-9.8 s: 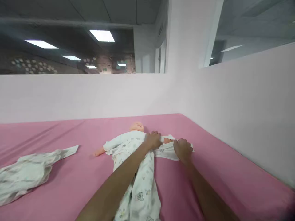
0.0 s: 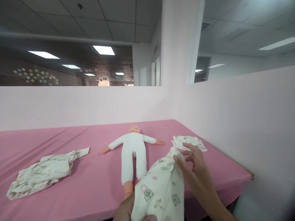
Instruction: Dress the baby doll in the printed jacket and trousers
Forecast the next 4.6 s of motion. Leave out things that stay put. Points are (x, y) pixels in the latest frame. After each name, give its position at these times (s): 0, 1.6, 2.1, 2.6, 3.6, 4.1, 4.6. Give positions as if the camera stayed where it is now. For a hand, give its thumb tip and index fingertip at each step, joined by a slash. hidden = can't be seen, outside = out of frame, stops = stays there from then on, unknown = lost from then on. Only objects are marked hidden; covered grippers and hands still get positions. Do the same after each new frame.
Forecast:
green-printed white trousers: (160, 189) (199, 161) stops
yellow-printed white jacket: (54, 165) (57, 166) (67, 154) (80, 137) (120, 151) (83, 174) (99, 175)

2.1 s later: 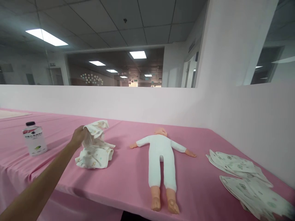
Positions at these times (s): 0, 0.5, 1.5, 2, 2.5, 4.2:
yellow-printed white jacket: (107, 142) (120, 131) (156, 154) (125, 166) (135, 172) (132, 171)

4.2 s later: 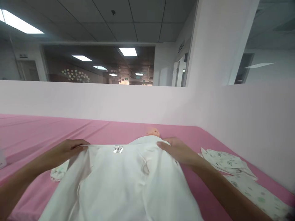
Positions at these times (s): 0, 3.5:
yellow-printed white jacket: (122, 183) (134, 164)

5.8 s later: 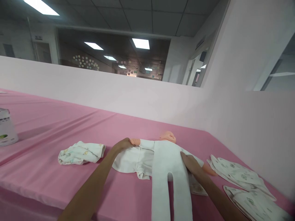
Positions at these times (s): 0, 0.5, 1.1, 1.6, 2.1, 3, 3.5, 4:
baby doll: (169, 165) (166, 164) (166, 163) (166, 164) (166, 165) (167, 168) (169, 169) (160, 168)
yellow-printed white jacket: (137, 161) (140, 157) (142, 153) (142, 152) (144, 155) (135, 155) (137, 156) (180, 172)
left hand: (136, 145)/(135, 146) (137, 135)/(133, 135) (134, 131)/(135, 128) (137, 131)/(140, 128) (145, 149)/(144, 136) (124, 145)/(119, 142) (180, 157)/(181, 150) (191, 165)/(187, 156)
right hand: (182, 152)/(181, 160) (146, 144)/(146, 139) (145, 141)/(148, 137) (144, 141)/(147, 142) (152, 135)/(148, 133) (205, 185)/(207, 191) (209, 191)/(212, 195) (224, 175)/(223, 178)

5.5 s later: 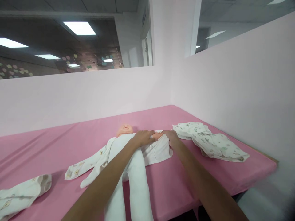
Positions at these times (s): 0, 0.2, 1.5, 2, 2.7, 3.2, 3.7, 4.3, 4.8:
yellow-printed white jacket: (156, 150) (159, 151) (149, 147) (143, 144) (112, 157) (119, 162) (116, 160) (117, 163) (115, 165)
left hand: (157, 138)/(155, 135) (157, 140)/(155, 136) (141, 138)/(142, 136) (108, 155)/(108, 156) (120, 157)/(118, 165) (120, 138)/(115, 144) (123, 130)/(124, 132) (121, 133)/(122, 137) (123, 135)/(126, 133)
right hand: (161, 129)/(163, 133) (164, 133)/(164, 134) (151, 151)/(155, 154) (143, 154)/(141, 143) (132, 151)/(137, 152) (143, 137)/(144, 139) (127, 128)/(128, 131) (136, 132)/(135, 134) (131, 133)/(127, 134)

